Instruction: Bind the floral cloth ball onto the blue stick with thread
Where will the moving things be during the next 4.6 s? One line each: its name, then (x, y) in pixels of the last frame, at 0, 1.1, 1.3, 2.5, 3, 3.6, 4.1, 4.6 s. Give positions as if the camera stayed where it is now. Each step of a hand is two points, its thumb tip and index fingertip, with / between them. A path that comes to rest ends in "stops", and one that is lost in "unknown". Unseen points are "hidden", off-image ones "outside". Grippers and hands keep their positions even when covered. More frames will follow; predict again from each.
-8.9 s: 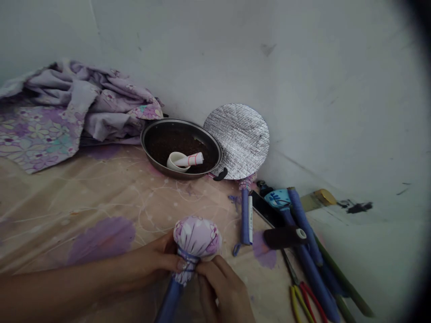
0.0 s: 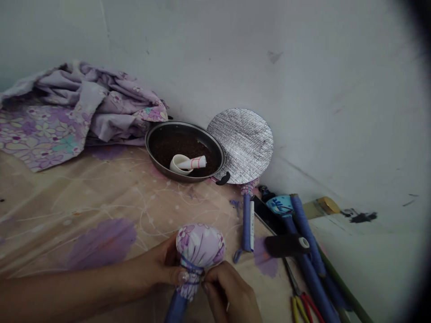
left hand: (186, 283)/(206, 240) (185, 289)/(203, 236) (183, 287)/(199, 231) (191, 293)/(206, 236) (190, 279)/(206, 244) (191, 274)/(204, 249) (192, 274)/(202, 247) (195, 275)/(202, 248)

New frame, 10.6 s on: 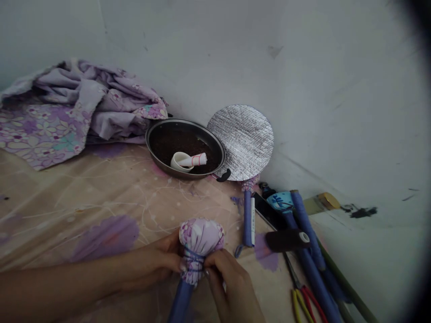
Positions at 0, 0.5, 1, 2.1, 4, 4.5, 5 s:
left hand: (188, 278)/(205, 238) (191, 277)/(205, 239) (193, 263)/(205, 236) (185, 275)/(207, 239) (192, 271)/(207, 238) (192, 269)/(206, 239) (197, 269)/(205, 245)
right hand: (211, 270)/(200, 278) (212, 272)/(202, 278) (213, 271)/(202, 275) (229, 260)/(221, 277) (213, 267)/(199, 276) (213, 268)/(199, 275) (266, 217)/(262, 208)

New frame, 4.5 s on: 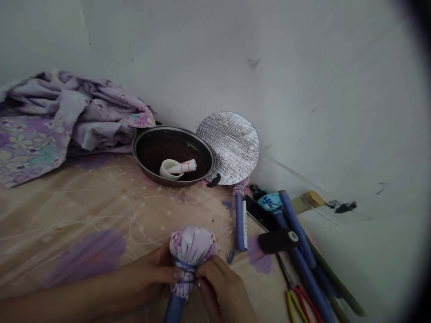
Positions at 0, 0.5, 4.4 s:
right hand: (206, 277)/(191, 286) (258, 219)/(254, 210) (297, 233)/(306, 229)

